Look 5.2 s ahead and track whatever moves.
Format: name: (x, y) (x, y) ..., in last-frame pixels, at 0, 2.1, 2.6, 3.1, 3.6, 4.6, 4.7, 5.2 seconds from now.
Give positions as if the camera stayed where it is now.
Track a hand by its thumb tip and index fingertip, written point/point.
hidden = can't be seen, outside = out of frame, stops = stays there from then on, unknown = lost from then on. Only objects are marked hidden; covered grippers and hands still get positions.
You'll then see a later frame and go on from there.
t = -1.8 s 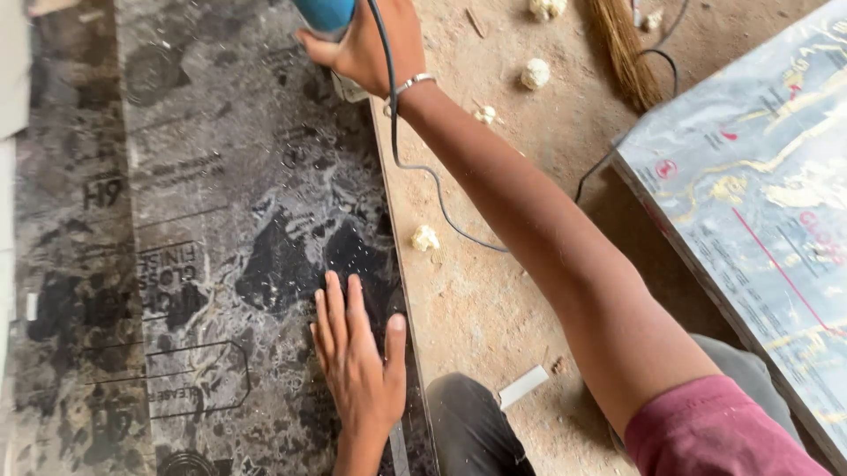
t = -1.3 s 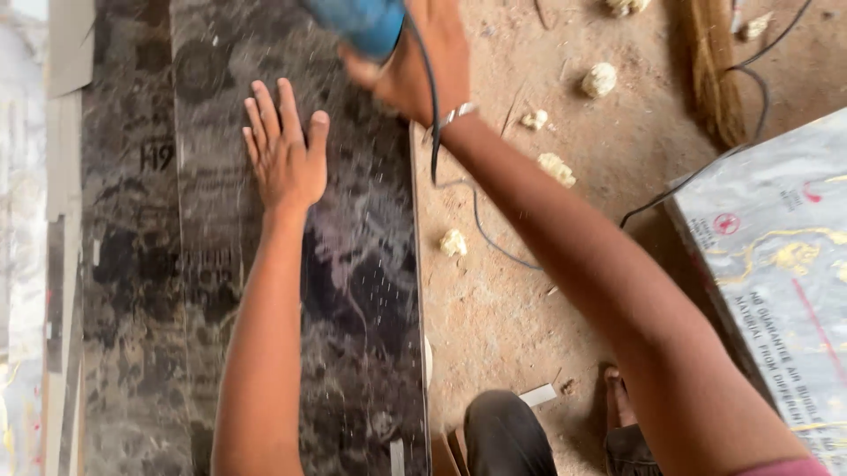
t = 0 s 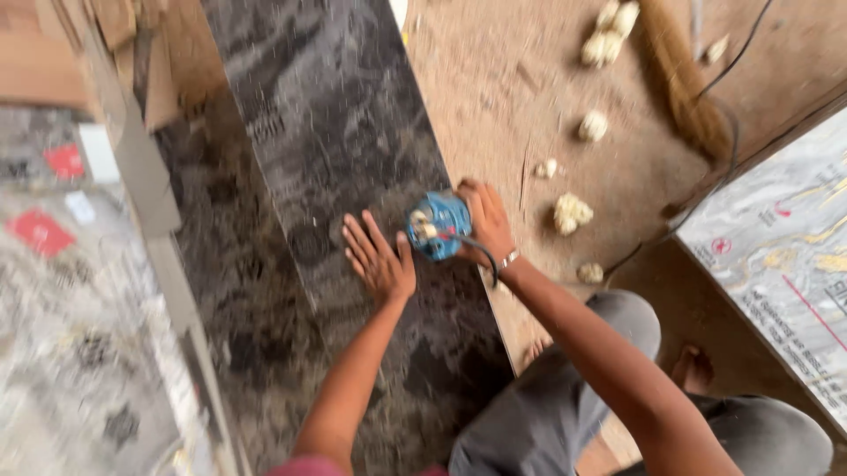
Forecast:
blue corded trim router: (441, 225) (485, 198) (467, 173) (466, 170) (478, 242) (448, 216) (446, 214) (442, 195)
right hand: (433, 239)/(457, 188) (446, 198)/(466, 150) (432, 171)/(449, 116) (436, 164)/(450, 105) (453, 250)/(475, 203) (423, 223)/(456, 184) (426, 236)/(457, 182) (421, 212)/(453, 165)

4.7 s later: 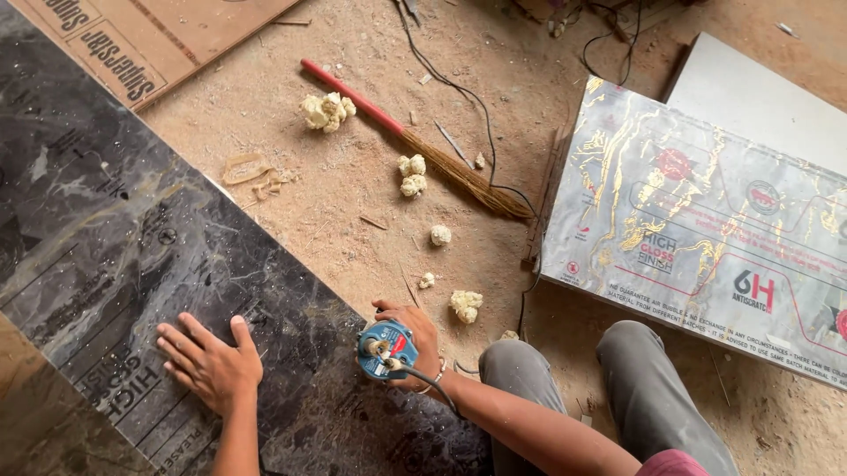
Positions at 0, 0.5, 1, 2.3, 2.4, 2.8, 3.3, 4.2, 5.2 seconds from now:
blue corded trim router: (385, 349) (370, 336) (366, 329) (368, 302) (366, 300) (360, 295) (365, 280) (359, 265) (327, 269)
right hand: (380, 380)/(377, 317) (361, 361)/(365, 306) (361, 358)/(362, 302) (334, 330)/(346, 279) (331, 328)/(344, 280) (321, 324)/(340, 275) (329, 310)/(348, 260) (325, 298)/(343, 249) (297, 302)/(312, 268)

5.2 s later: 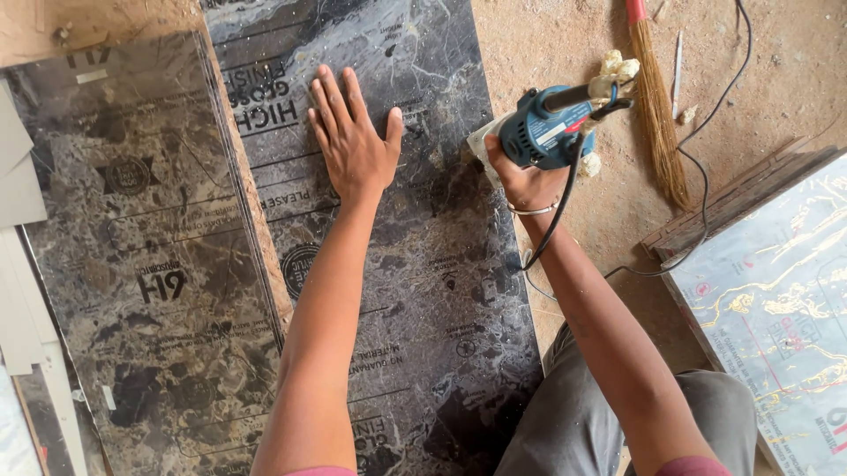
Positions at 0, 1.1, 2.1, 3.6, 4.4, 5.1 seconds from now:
blue corded trim router: (540, 130) (534, 104) (560, 328) (544, 217) (534, 133) (529, 102)
right hand: (487, 143)/(519, 116) (479, 119)/(507, 99) (515, 328)/(554, 282) (500, 235)/(531, 184) (485, 170)/(504, 135) (478, 147)/(504, 104)

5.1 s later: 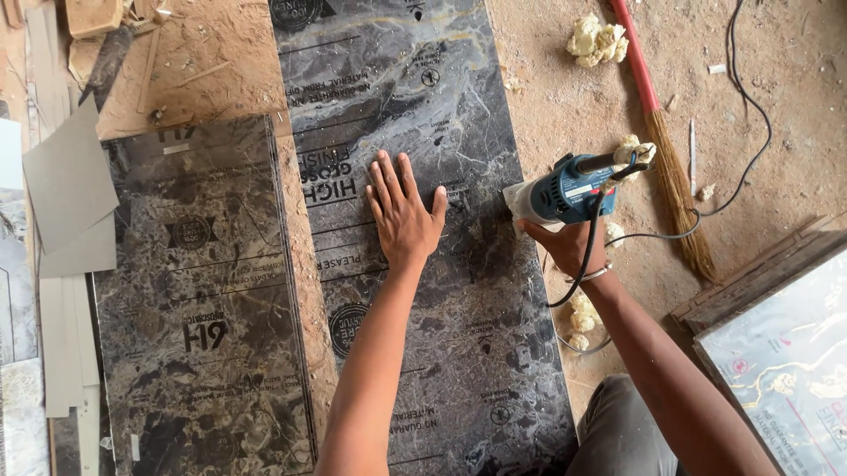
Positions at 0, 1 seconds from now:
blue corded trim router: (568, 190) (566, 172)
right hand: (521, 227)/(545, 192) (519, 209)/(542, 179)

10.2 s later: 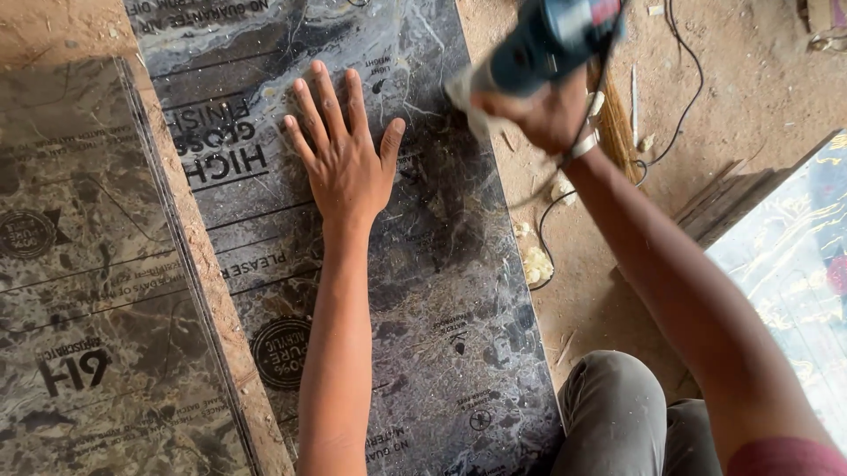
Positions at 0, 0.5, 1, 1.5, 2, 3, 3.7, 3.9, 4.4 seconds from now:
blue corded trim router: (540, 48) (741, 208) outside outside hidden hidden hidden hidden hidden
left hand: (399, 121)/(349, 70) (409, 119)/(353, 64) (567, 304)/(567, 248) (610, 373)/(602, 330) outside unknown
right hand: (471, 105)/(505, 31) (649, 207)/(726, 142) unknown

